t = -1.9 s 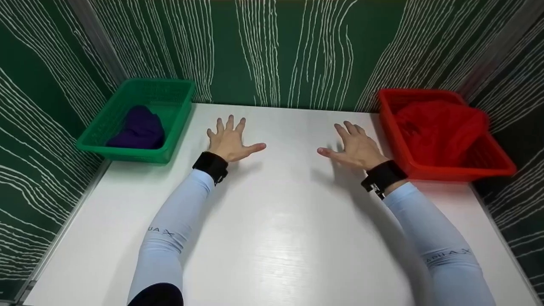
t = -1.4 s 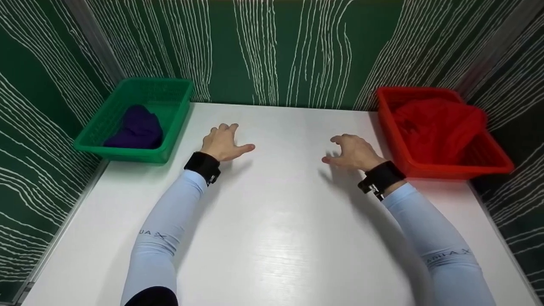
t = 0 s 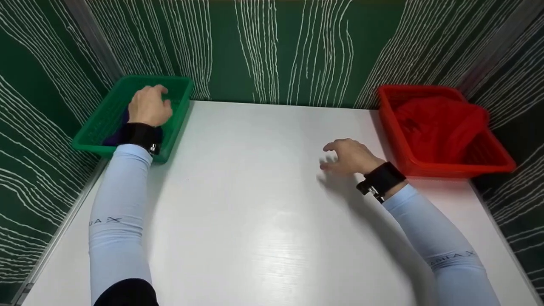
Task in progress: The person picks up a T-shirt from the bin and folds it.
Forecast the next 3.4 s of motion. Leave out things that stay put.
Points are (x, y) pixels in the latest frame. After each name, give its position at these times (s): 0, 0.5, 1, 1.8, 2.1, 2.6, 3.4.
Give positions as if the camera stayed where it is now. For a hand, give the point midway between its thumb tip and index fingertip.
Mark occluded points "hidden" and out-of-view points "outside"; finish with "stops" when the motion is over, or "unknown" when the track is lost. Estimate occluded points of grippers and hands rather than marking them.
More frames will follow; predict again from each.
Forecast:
purple T-shirt: (118, 133) (118, 133) (160, 117) (162, 120) (157, 120) (158, 112) (182, 72)
left hand: (180, 94) (157, 99) (159, 122) (154, 125) (147, 119) (145, 103) (167, 49)
right hand: (334, 157) (335, 160) (336, 163) (337, 169) (335, 170) (330, 167) (326, 164)

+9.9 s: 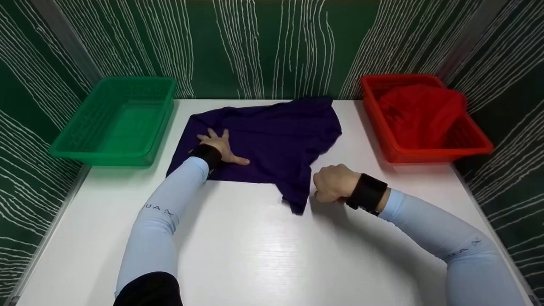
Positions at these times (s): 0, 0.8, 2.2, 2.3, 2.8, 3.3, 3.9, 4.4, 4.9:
purple T-shirt: (265, 144) (270, 155) (274, 167) (274, 168) (275, 166) (275, 167) (273, 166) (270, 165) (268, 164)
left hand: (250, 143) (252, 150) (247, 137) (246, 136) (243, 158) (225, 203) (211, 191) (217, 196) (201, 194)

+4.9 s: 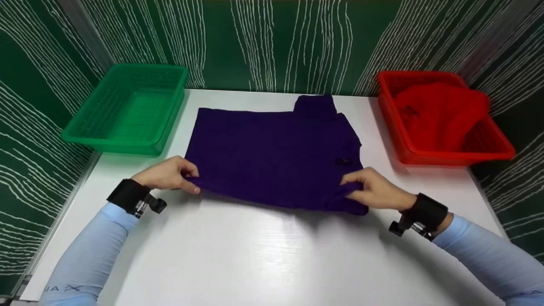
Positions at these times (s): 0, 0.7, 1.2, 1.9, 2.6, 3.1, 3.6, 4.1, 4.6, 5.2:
purple T-shirt: (277, 159) (276, 147) (277, 147) (279, 148) (277, 145) (276, 146) (279, 154) (283, 163) stops
left hand: (208, 186) (214, 131) (204, 145) (218, 146) (290, 158) (234, 148) (228, 157) (229, 169) (234, 127) (237, 129)
right hand: (353, 193) (349, 118) (355, 145) (349, 154) (310, 158) (351, 164) (355, 173) (361, 180) (351, 129) (345, 120)

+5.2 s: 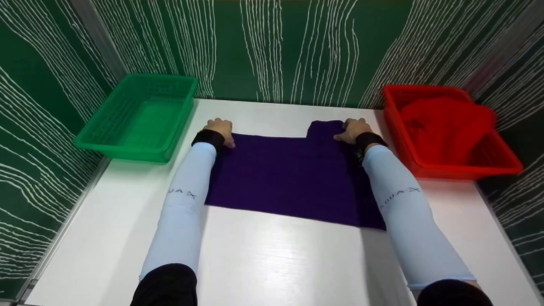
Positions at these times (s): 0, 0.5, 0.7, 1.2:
left hand: (243, 138) (240, 139) (235, 137) (228, 135)
right hand: (351, 132) (345, 126) (352, 116) (364, 113)

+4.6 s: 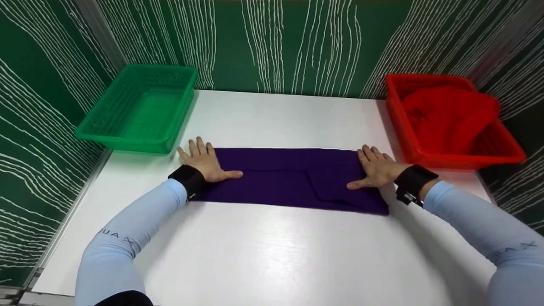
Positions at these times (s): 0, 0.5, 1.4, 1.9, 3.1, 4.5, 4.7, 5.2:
purple T-shirt: (288, 178) (290, 172) (283, 152) (299, 158) (302, 159) (301, 156) (302, 149) (302, 141)
left hand: (238, 157) (258, 169) (273, 165) (302, 175) (287, 226) (305, 199) (302, 165) (297, 126)
right hand: (363, 166) (335, 184) (319, 140) (318, 126) (331, 220) (332, 203) (331, 174) (329, 131)

